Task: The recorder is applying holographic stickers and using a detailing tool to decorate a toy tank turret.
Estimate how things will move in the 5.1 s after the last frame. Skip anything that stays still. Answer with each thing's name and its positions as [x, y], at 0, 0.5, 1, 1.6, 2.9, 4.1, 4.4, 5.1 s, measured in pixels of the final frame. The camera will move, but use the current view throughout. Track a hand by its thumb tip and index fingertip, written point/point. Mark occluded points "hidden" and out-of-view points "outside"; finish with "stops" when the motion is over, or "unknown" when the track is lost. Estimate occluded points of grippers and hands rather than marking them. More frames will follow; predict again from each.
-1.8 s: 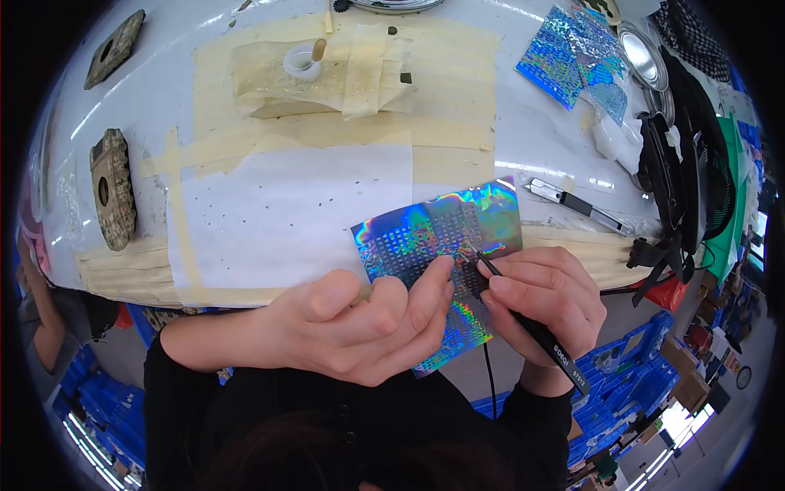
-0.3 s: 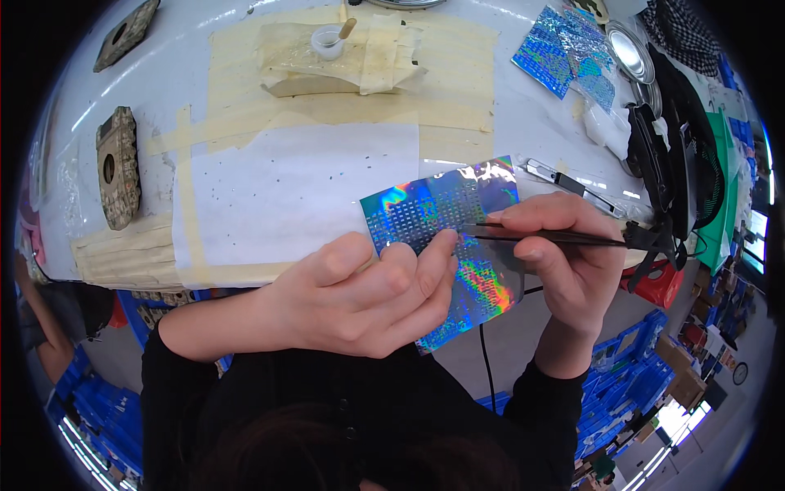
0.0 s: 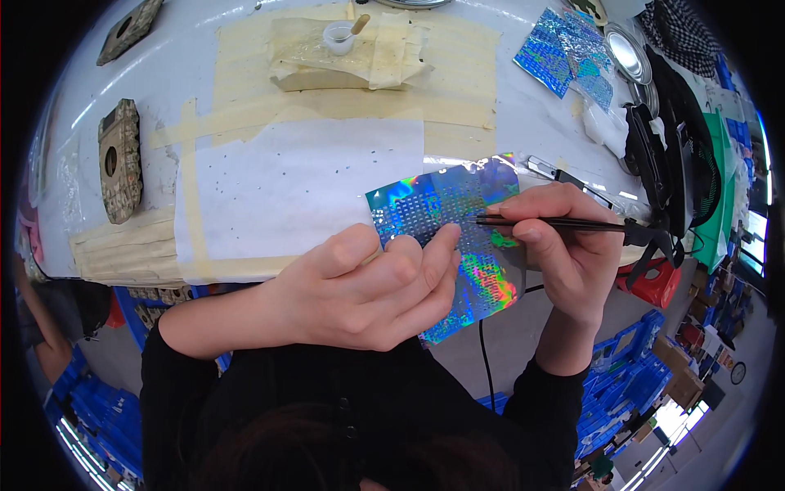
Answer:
holographic sticker sheet: [459, 233] [460, 234] [460, 234] [460, 234] [478, 232] [616, 137] stops
black tweezers: [554, 222] [554, 224] [556, 223] [572, 220] [611, 229] [626, 282] [617, 324] [597, 200]
camouflage toy tank hull: [120, 161] [120, 161] [120, 161] [120, 161] [120, 161] [120, 161] [78, 153] [120, 76]
right hand: [505, 227]/[505, 211] [503, 224]/[506, 212] [504, 220]/[505, 212] [520, 215]/[515, 206] [557, 205]/[549, 177] [627, 225]/[636, 237] [633, 266]/[633, 276] [551, 61]/[524, 62]

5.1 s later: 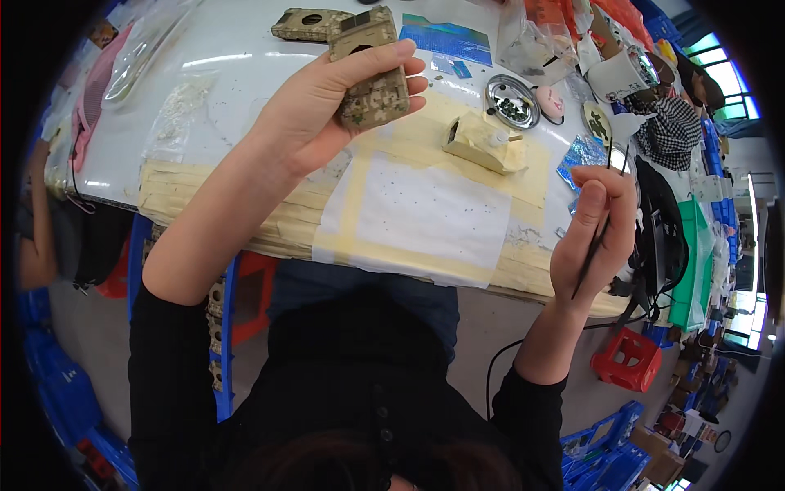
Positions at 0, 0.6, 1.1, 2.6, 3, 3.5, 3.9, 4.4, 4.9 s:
black tweezers: [600, 230] [548, 185] [594, 207] [550, 172] [551, 180] [557, 238] [557, 228] [551, 228] [550, 228]
camouflage toy tank hull: [368, 69] [413, 118] [419, 129] [425, 139] [412, 130] [394, 124] [389, 124] stops
wooden-handled needle applicator: [514, 137] [518, 141] [561, 147] [507, 138] [521, 137] [511, 147] stops
left hand: [393, 33]/[404, 49] [373, 68]/[429, 106] [381, 73]/[437, 124] [386, 74]/[446, 129] [368, 71]/[435, 120] [351, 76]/[422, 111] [349, 78]/[416, 110] [347, 80]/[413, 107] [346, 79]/[416, 113]
right hand: [587, 175]/[576, 174] [515, 150]/[525, 136] [554, 150]/[571, 143] [518, 128]/[514, 131] [524, 134]/[535, 137] [528, 223]/[550, 189] [530, 219]/[521, 216] [522, 221]/[514, 217] [521, 221]/[513, 217]

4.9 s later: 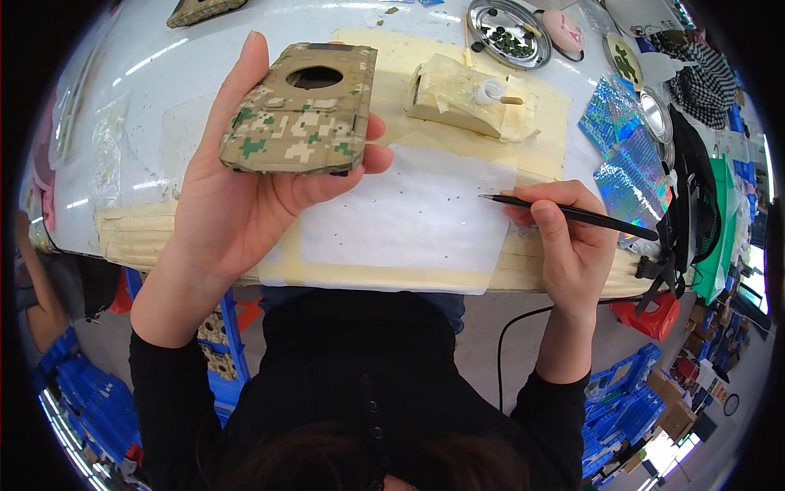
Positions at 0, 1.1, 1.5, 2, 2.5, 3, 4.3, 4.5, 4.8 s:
black tweezers: [569, 212] [581, 210] [642, 186] [581, 119] [580, 132] [578, 140] [588, 127] [716, 173] [664, 201]
camouflage toy tank hull: [304, 107] [308, 108] [334, 107] [349, 110] [349, 108] [352, 108] [351, 107] [334, 103] [323, 90]
left hand: [238, 55]/[356, 68] [242, 53]/[359, 61] [262, 42]/[377, 79] [268, 34]/[393, 86] [270, 31]/[390, 81] [275, 32]/[390, 77] [269, 30]/[389, 78] [259, 34]/[378, 68] [234, 44]/[356, 46]
right hand: [530, 201]/[519, 194] [554, 195]/[536, 191] [626, 175]/[554, 137] [458, 109]/[429, 87] [461, 117]/[432, 91] [453, 126]/[436, 95] [529, 116]/[474, 65] [713, 151]/[641, 65] [623, 106]/[618, 100]

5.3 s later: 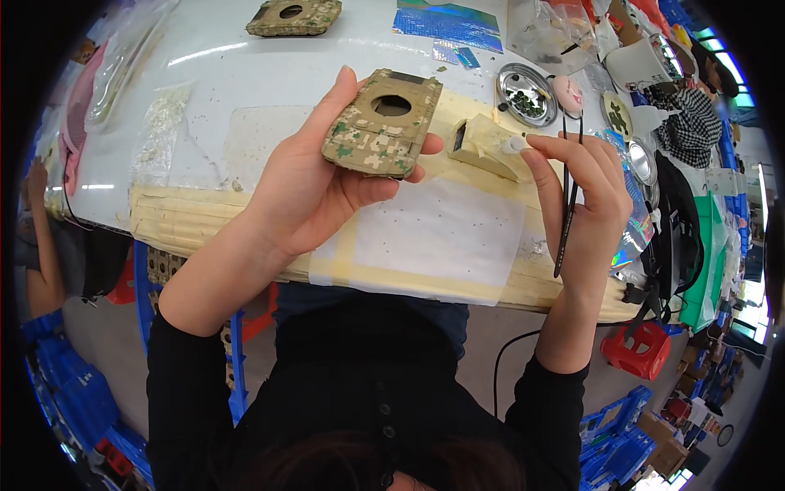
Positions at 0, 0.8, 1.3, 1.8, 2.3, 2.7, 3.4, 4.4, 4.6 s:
black tweezers: [568, 199] [557, 182] [547, 180] [604, 203] [579, 224] [504, 238] [489, 201] [488, 193] [487, 192]
camouflage toy tank hull: [384, 123] [406, 149] [408, 150] [381, 124] [352, 100] [352, 103] [355, 106] stops
wooden-handled needle applicator: [529, 147] [482, 143] [472, 145] [569, 140] [524, 153] stops
left hand: [334, 70]/[416, 97] [372, 79]/[441, 122] [375, 81]/[442, 123] [337, 67]/[421, 94] [301, 58]/[391, 73] [310, 69]/[395, 81] [317, 65]/[400, 76] [305, 64]/[393, 72] [305, 63]/[394, 72]
right hand: [528, 153]/[542, 141] [497, 135]/[487, 134] [479, 139]/[479, 138] [574, 137]/[580, 141] [536, 209]/[577, 147] [447, 247]/[457, 225] [432, 200]/[437, 196] [432, 193]/[439, 196] [433, 193]/[440, 196]

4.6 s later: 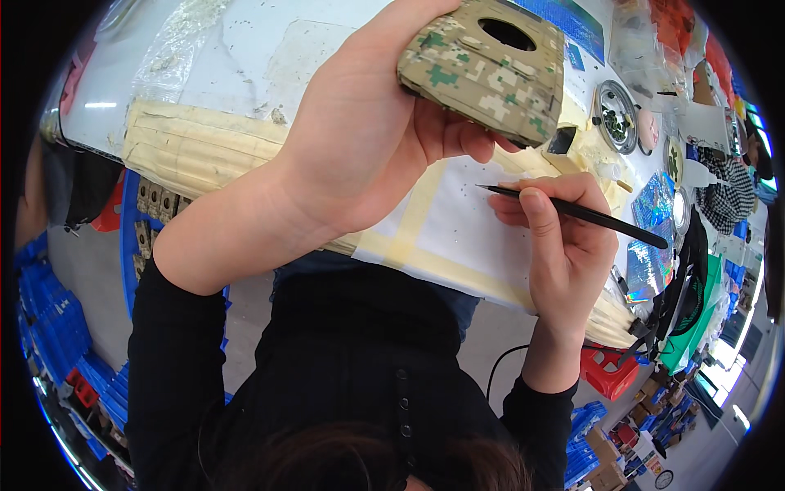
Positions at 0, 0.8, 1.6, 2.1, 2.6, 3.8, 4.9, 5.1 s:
black tweezers: [577, 210] [719, 243] [709, 256] [702, 263] [705, 257] [733, 301] [631, 235] [628, 235]
camouflage toy tank hull: [485, 69] [512, 131] [512, 140] [510, 139] [511, 138] [515, 107] [543, 100] [550, 108]
left hand: outside/[528, 45] [511, 27]/[558, 98] [527, 50]/[556, 148] [524, 49]/[554, 147] [524, 47]/[554, 145] [500, 11]/[542, 85] [533, 45]/outside [542, 55]/outside
right hand: [521, 190]/[522, 194] [713, 231]/[683, 195] [626, 226]/[625, 185] [600, 224]/[617, 189] [610, 219]/[623, 185] [696, 286]/[713, 229] [611, 181]/[632, 175] [608, 182]/[629, 177]

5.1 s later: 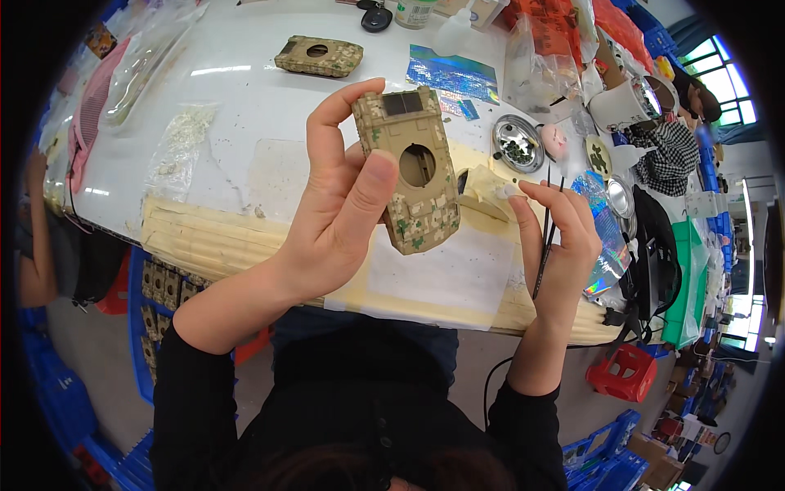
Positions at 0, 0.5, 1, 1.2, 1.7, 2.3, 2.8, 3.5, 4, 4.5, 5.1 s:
black tweezers: [547, 236] [587, 262] [550, 242] [545, 241] [541, 242] [541, 244] [541, 245] [581, 240] [543, 224] [576, 233] [582, 245]
camouflage toy tank hull: [410, 169] [419, 185] [426, 193] [426, 195] [428, 197] [430, 198] [430, 198] [420, 192] [406, 171] [410, 167] [271, 127]
wooden-handled needle applicator: [519, 194] [550, 216] [506, 220] [500, 219] [495, 220] [495, 222] [494, 223] [553, 191] [518, 187] [550, 189] hidden
left hand: [381, 145]/[368, 79] [409, 197]/[387, 87] [431, 234]/[402, 100] [437, 259]/[412, 111] [436, 268]/[416, 115] [439, 272]/[417, 116] [440, 273]/[418, 115] [415, 204]/[401, 98] [367, 118]/[412, 131] [369, 119]/[405, 126] [266, 112]/[259, 100]
right hand: [516, 200]/[530, 189] [543, 216]/[554, 204] [514, 207]/[506, 208] [507, 209]/[502, 211] [495, 209]/[499, 213] [491, 211]/[497, 215] [492, 211]/[496, 214] [560, 188]/[563, 194] [516, 188]/[530, 182] [562, 185]/[558, 179] [574, 189]/[564, 189]

